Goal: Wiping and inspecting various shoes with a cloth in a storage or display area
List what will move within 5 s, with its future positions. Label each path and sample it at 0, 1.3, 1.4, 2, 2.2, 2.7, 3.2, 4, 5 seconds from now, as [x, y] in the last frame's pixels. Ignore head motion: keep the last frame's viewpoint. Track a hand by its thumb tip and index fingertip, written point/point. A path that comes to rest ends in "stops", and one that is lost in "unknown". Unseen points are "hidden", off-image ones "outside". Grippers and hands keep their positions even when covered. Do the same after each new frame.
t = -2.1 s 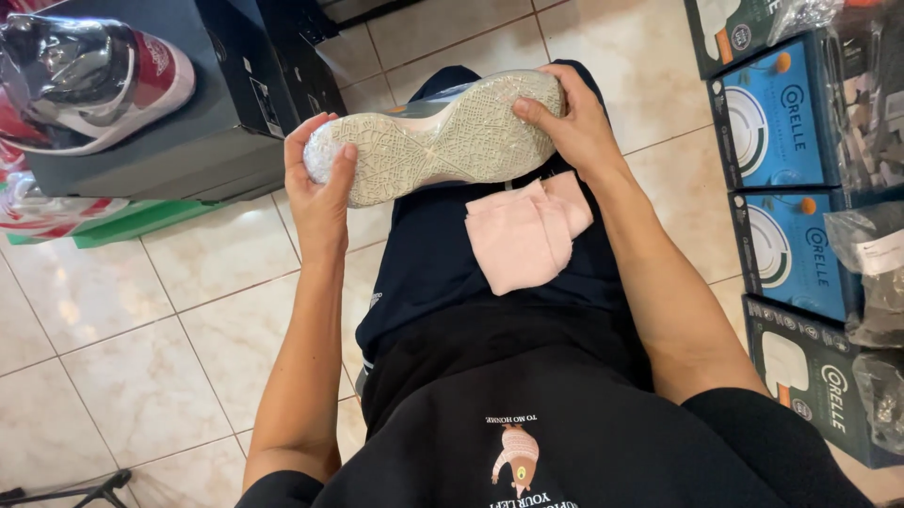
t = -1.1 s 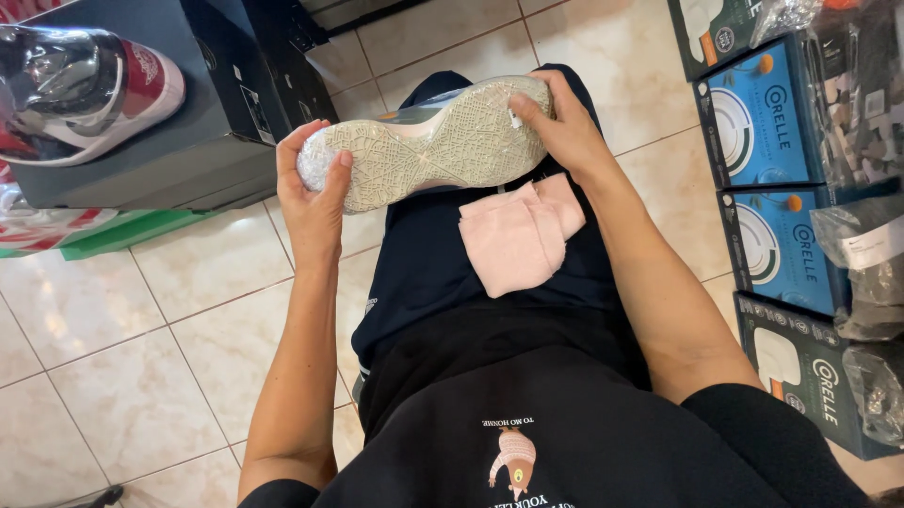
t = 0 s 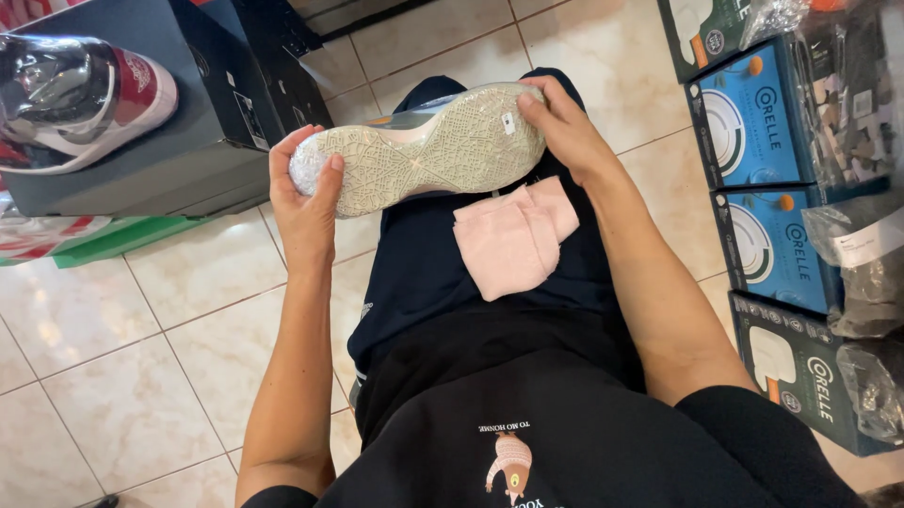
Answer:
grey and pale blue sneaker with orange swoosh: [418, 151] [417, 137] [419, 135] [426, 142] [426, 142] [425, 174] [453, 216] [481, 211] [432, 186]
pink cloth: [514, 240] [558, 191] [614, 151] [456, 229] [603, 153] [567, 97] [534, 160] [592, 136] [473, 242]
left hand: [340, 161]/[311, 133] [336, 127]/[305, 98] [337, 127]/[308, 99] [348, 142]/[313, 113] [350, 141]/[315, 112] [401, 236]/[363, 227] [411, 288]/[377, 200] [450, 301]/[404, 217] [406, 271]/[389, 240]
right hand: [525, 100]/[515, 91] [571, 223]/[575, 175] [613, 186]/[658, 134] [484, 232]/[481, 202] [602, 161]/[630, 136] [572, 141]/[608, 88] [516, 189]/[523, 148] [590, 167]/[582, 171] [487, 271]/[456, 252]

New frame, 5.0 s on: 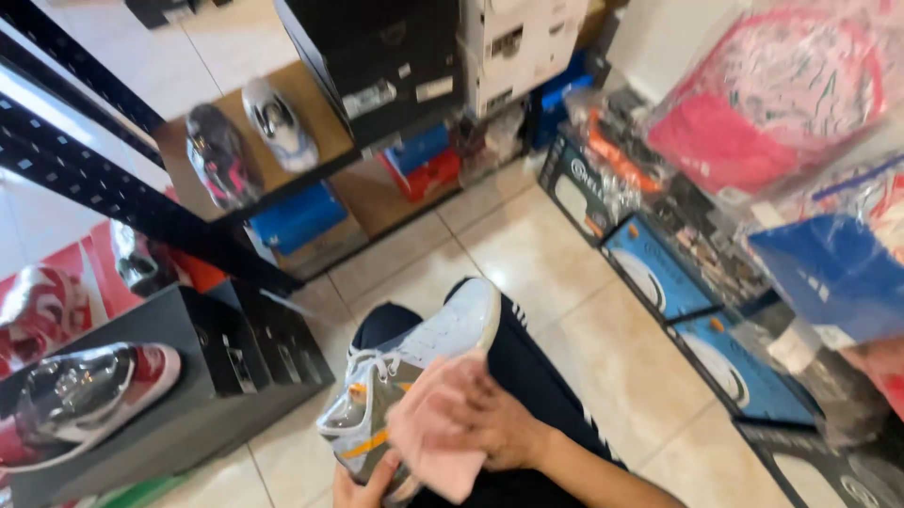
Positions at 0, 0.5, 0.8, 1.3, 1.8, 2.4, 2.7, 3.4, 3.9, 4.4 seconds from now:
grey and pale blue sneaker with orange swoosh: [407, 374] outside outside outside outside outside outside outside outside hidden
pink cloth: [438, 426] [480, 304] [484, 310] [496, 316] [496, 333] [514, 273] [522, 61] [506, 252] [488, 260] [480, 261]
left hand: [393, 461]/[375, 432] [454, 195]/[409, 106] outside outside unknown
right hand: [457, 449]/[427, 437] [486, 341]/[482, 296] [486, 343]/[485, 305] [492, 339]/[491, 316] [497, 360]/[494, 337] [534, 273]/[516, 268] [560, 26]/[528, 30] [515, 250]/[514, 244] [501, 266]/[500, 252] [487, 260]/[496, 244]

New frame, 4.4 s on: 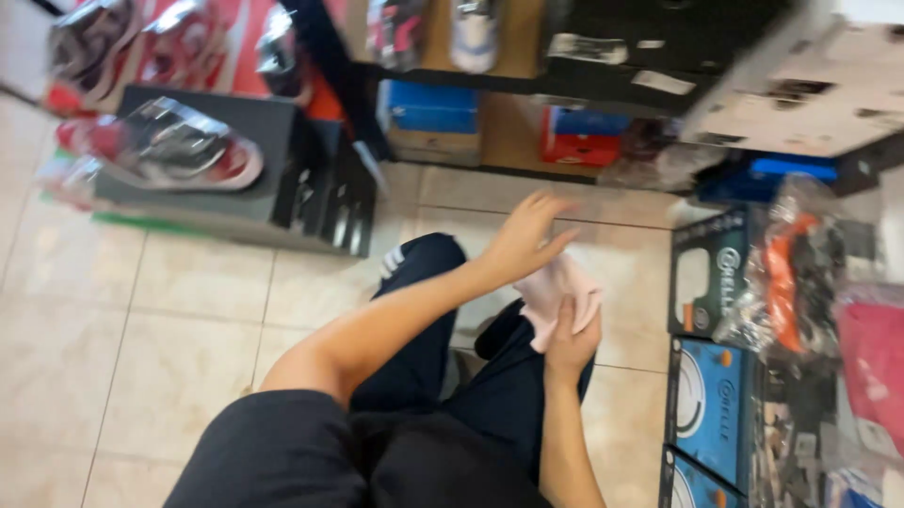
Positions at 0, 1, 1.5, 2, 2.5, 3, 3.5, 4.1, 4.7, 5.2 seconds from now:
pink cloth: [557, 296] [533, 324] [574, 324] [677, 325] [641, 245] [723, 287] outside hidden outside hidden
left hand: [575, 237]/[580, 202] [439, 304]/[422, 243] unknown
right hand: [563, 303]/[583, 292] [491, 348]/[489, 328] unknown

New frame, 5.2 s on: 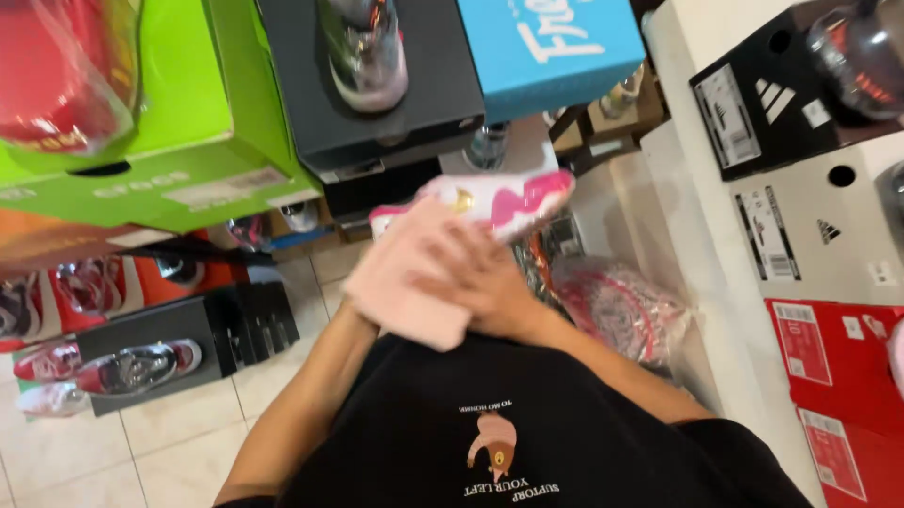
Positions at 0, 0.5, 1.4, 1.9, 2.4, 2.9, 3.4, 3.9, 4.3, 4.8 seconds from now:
pink cloth: [410, 275] [454, 264] [459, 284] [469, 300] [462, 261] [512, 250] [673, 193] [613, 204] [618, 194] [570, 210]
pink and white small sneaker: [480, 207] [538, 247] [524, 221] [510, 223] [534, 260] [499, 285] [593, 159] outside outside [585, 40]
black sneaker with white midsole: [363, 45] [363, 45] [363, 45] [363, 45] [363, 45] [363, 45] [363, 45] [363, 45] [363, 45] [398, 30]
left hand: [402, 240]/[430, 231] [460, 291]/[437, 237] [450, 254]/[449, 259] [428, 249]/[456, 262] [484, 296]/[456, 242] [495, 332]/[476, 266] [564, 230]/[516, 156] [608, 26]/outside [599, 51]/outside [447, 105]/[357, 54]
right hand: [441, 311]/[419, 266] [462, 311]/[448, 258] [493, 325]/[457, 278] [491, 334]/[461, 298] [487, 307]/[465, 251] [531, 287]/[516, 256] [664, 219]/[671, 205] [630, 221]/[613, 218] [633, 208]/[606, 209] [612, 223]/[583, 217]

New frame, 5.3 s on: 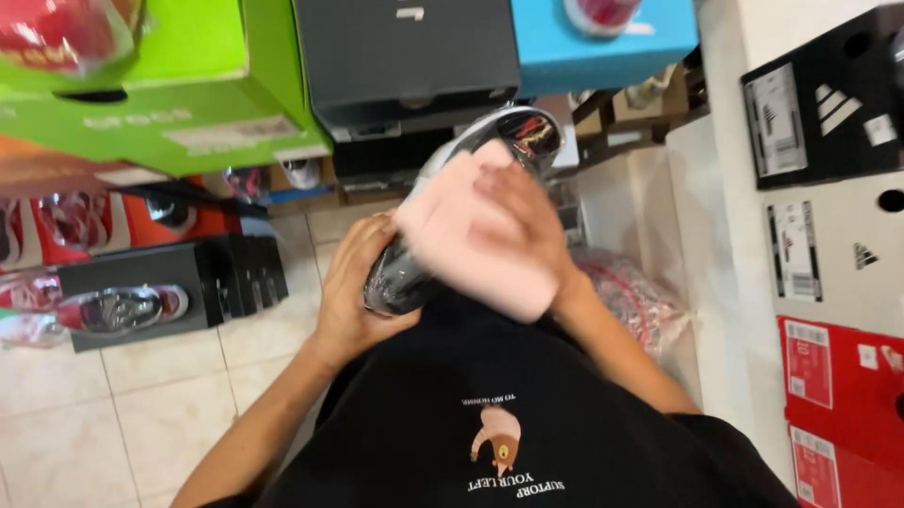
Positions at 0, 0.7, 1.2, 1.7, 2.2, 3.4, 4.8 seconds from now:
pink cloth: [473, 233] [483, 211] [504, 208] [566, 192] [481, 235] [449, 245] [495, 226]
black sneaker with white midsole: [455, 209] [439, 247] [457, 242] [463, 229] [449, 256] [537, 222] outside
left hand: [436, 305]/[397, 230] [415, 261]/[402, 258] [399, 234]/[425, 251] [391, 234]/[418, 253] [449, 278]/[425, 230] [436, 278]/[414, 212] [463, 42]/outside
right hand: [477, 241]/[465, 234] [486, 253]/[480, 207] [497, 264]/[491, 208] [555, 214]/[569, 193] [485, 286]/[475, 225] [450, 281]/[438, 258] [513, 243]/[501, 240]

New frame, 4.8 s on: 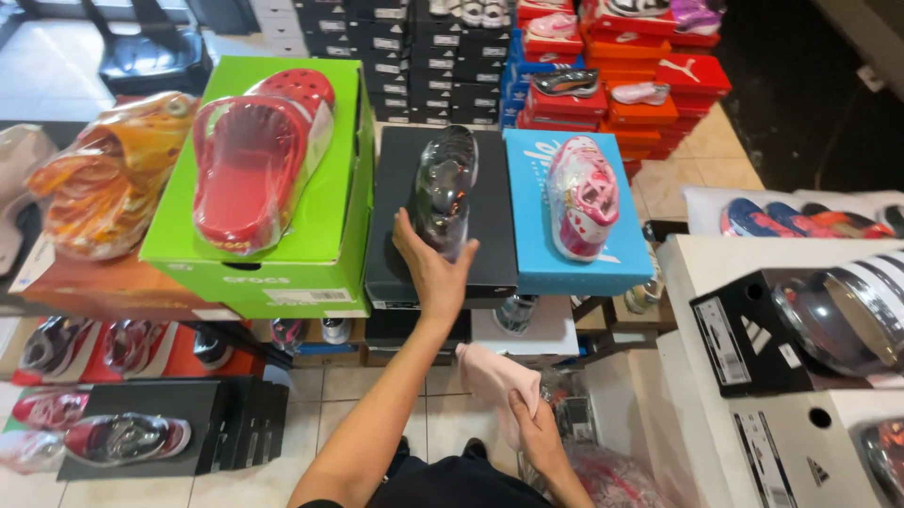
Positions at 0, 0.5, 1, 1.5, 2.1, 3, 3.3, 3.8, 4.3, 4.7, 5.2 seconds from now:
pink cloth: [499, 381] [468, 397] [391, 445] [274, 495] [271, 497] [310, 489] [391, 375] [357, 430] [348, 427] [314, 446] [291, 477]
black sneaker with white midsole: [445, 190] [392, 206] [392, 206] [392, 206] hidden hidden hidden hidden hidden hidden hidden
red Crocs clog: [263, 158] [231, 159] [234, 435] outside [243, 498] [348, 389] [327, 433] [304, 497] [294, 481] [272, 478] [286, 499]
left hand: [475, 247]/[408, 214] [253, 230]/[138, 195] outside outside outside [269, 473]/[315, 472] outside/[281, 490] outside outside/[224, 497] outside/[214, 492] outside
right hand: [514, 398]/[504, 395] [489, 404]/[478, 405] [377, 462]/[392, 423] outside outside/[257, 504] outside/[305, 494] [393, 398]/[391, 358] [352, 456]/[352, 421] [347, 450]/[351, 425] [316, 483]/[290, 459] outside/[290, 462]

